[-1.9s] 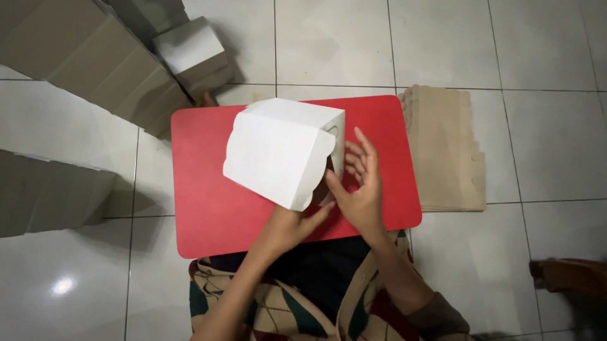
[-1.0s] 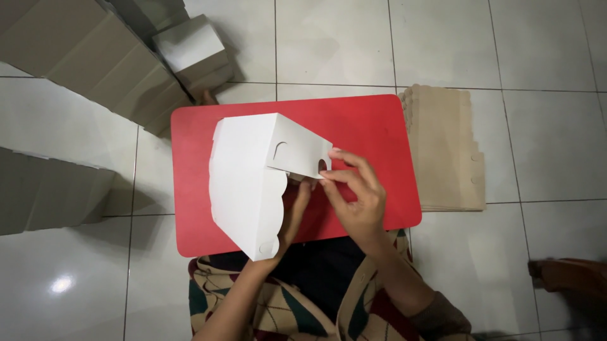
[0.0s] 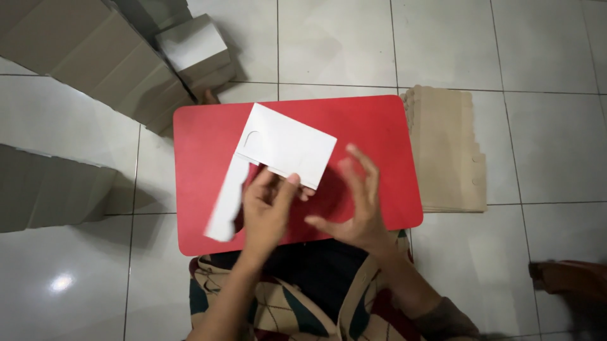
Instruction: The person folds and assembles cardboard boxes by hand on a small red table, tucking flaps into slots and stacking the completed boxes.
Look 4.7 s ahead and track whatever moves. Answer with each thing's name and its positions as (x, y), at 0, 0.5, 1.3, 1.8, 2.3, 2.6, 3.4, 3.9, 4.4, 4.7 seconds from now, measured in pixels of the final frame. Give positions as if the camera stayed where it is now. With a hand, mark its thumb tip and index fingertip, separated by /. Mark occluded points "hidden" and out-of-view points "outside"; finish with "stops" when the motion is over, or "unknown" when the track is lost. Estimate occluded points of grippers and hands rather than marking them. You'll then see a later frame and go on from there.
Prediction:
white cardboard box with scalloped lid: (277, 156) (284, 170) (285, 147) (279, 149) (280, 149) (279, 150) (271, 157) (274, 153) (269, 159) (271, 159)
left hand: (298, 177)/(297, 165) (340, 197)/(326, 174) (283, 164)/(289, 161) (304, 169)/(305, 163) (313, 176)/(314, 165) (307, 174)/(307, 159) (313, 178)/(313, 162) (308, 173)/(304, 170) (309, 174)/(307, 172) (307, 213)/(296, 164)
right hand: (304, 219)/(345, 158) (324, 202)/(350, 152) (350, 173)/(348, 168) (327, 174)/(332, 173) (316, 172)/(322, 176) (315, 173)/(321, 175) (317, 172)/(318, 171) (308, 185)/(319, 165) (303, 188)/(330, 150) (301, 189)/(341, 144)

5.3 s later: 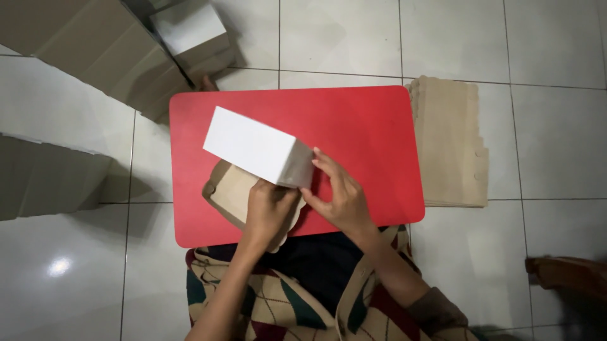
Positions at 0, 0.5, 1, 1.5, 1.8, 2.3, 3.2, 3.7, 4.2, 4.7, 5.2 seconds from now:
white cardboard box with scalloped lid: (256, 163) (256, 156) (259, 153) (267, 153) (257, 150) (291, 144) (299, 132) (303, 129) (309, 127) (306, 124) (295, 125)
left hand: (302, 190)/(297, 181) (297, 180)/(294, 178) (299, 180)/(298, 180) (310, 185)/(310, 185) (296, 185)/(293, 188) (286, 190)/(289, 177) (295, 186)/(294, 180) (281, 195)/(299, 173) (296, 189)/(303, 174) (298, 191)/(305, 175) (300, 195)/(303, 186)
right hand: (301, 187)/(313, 160) (309, 176)/(308, 173) (307, 177)/(308, 178) (303, 184)/(306, 178) (336, 173)/(337, 155) (322, 200)/(331, 191) (301, 205)/(306, 203) (309, 194)/(312, 192) (315, 185)/(318, 190) (315, 180)/(316, 184) (310, 184)/(312, 185)

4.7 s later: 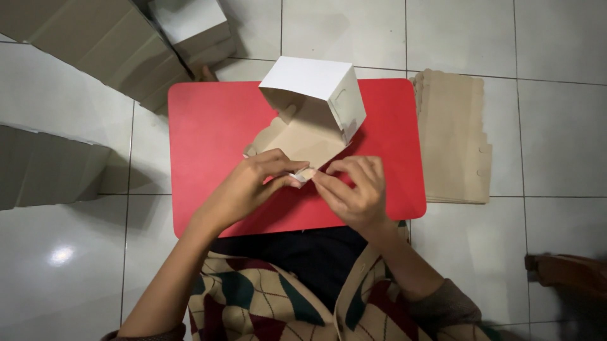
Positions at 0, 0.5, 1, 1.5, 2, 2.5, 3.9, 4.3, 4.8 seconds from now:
white cardboard box with scalloped lid: (308, 116) (297, 117) (315, 120) (318, 136) (314, 144) (317, 146) (307, 142) (305, 146) (297, 78)
left hand: (298, 184)/(306, 169) (300, 189)/(304, 180) (263, 159)/(251, 138) (276, 166)/(275, 132) (277, 172)/(284, 162) (299, 203)/(292, 151) (313, 159)/(306, 144) (312, 166)/(268, 134) (289, 122)/(250, 79)
right hand: (316, 173)/(317, 177) (311, 178)/(313, 179) (332, 158)/(351, 163) (355, 133)/(379, 113) (361, 141)/(353, 127) (354, 160)/(357, 145) (345, 136)/(338, 116) (351, 137)/(344, 124) (350, 90)/(345, 83)

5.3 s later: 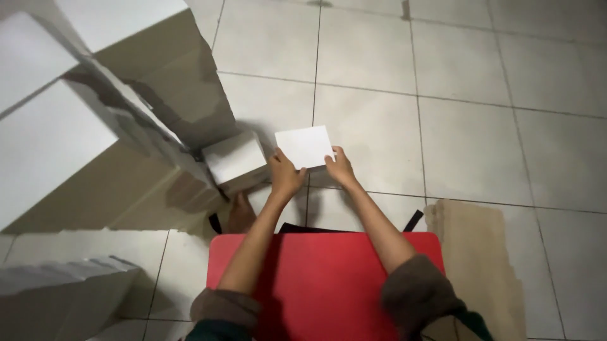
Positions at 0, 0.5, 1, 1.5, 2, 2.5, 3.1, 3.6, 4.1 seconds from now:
white cardboard box with scalloped lid: (304, 149) (295, 151) stops
flat brown and white cardboard box blank: (477, 265) (477, 265) (477, 265) (477, 265) (477, 265) (477, 265) (477, 265) (466, 243) (508, 248)
left hand: (304, 169)/(276, 147) (291, 179)/(282, 151) (369, 208)/(372, 183) (460, 282)/(458, 269) (448, 305)/(447, 286) (440, 298)/(445, 280) (435, 291)/(439, 278) (439, 294)/(445, 281) (489, 279)/(498, 262)
right hand: (326, 155)/(331, 147) (315, 163)/(321, 155) (399, 182)/(419, 163) (457, 305)/(485, 301) (469, 308)/(491, 311) (483, 301)/(504, 305) (487, 300)/(501, 299) (496, 308)/(507, 311) (544, 300)/(547, 304)

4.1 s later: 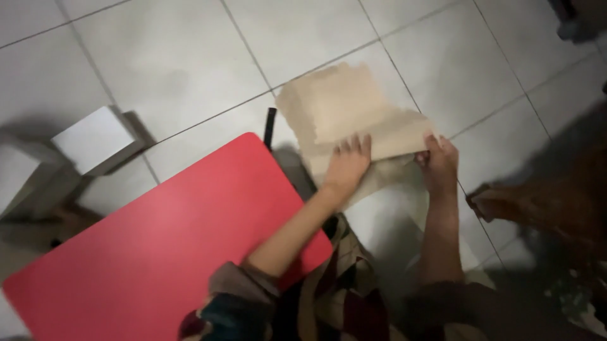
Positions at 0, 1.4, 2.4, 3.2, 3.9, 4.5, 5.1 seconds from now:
flat brown and white cardboard box blank: (358, 121) (114, 303) (155, 303) (170, 289) (174, 286) (97, 301) outside
left hand: (364, 157)/(366, 136) outside/(94, 331) (187, 281)/(162, 258) (192, 274)/(155, 252) (149, 273)/(110, 255) (112, 316)/(66, 311) outside/(163, 308)
right hand: (415, 147)/(420, 148) (262, 262)/(279, 252) (201, 261)/(185, 233) (182, 220)/(154, 206) (218, 211)/(206, 195) (193, 211)/(177, 216) (168, 339)/outside

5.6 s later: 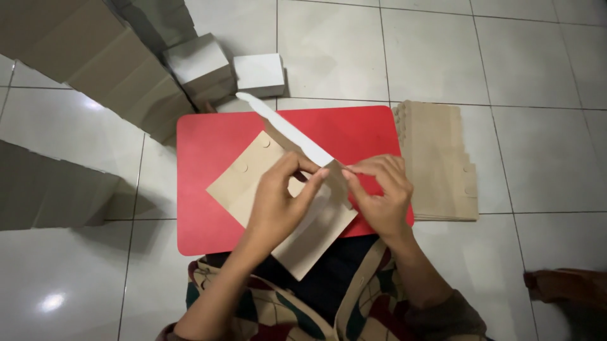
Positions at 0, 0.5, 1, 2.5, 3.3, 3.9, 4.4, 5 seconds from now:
flat brown and white cardboard box blank: (289, 185) (290, 184) (281, 185) (314, 180) (309, 159) (319, 161) (328, 157) (329, 146)
left hand: (330, 174)/(321, 175) (322, 177)/(324, 167) (318, 179)/(320, 168) (259, 176)/(246, 159) (280, 184)/(293, 154) (305, 193)/(297, 175) (312, 177)/(295, 178) (308, 181)/(303, 184)
right hand: (344, 169)/(350, 171) (330, 175)/(338, 180) (321, 176)/(328, 178) (357, 134)/(361, 114) (290, 199)/(289, 189) (294, 199)/(302, 200) (308, 197)/(316, 207) (319, 193)/(327, 201)

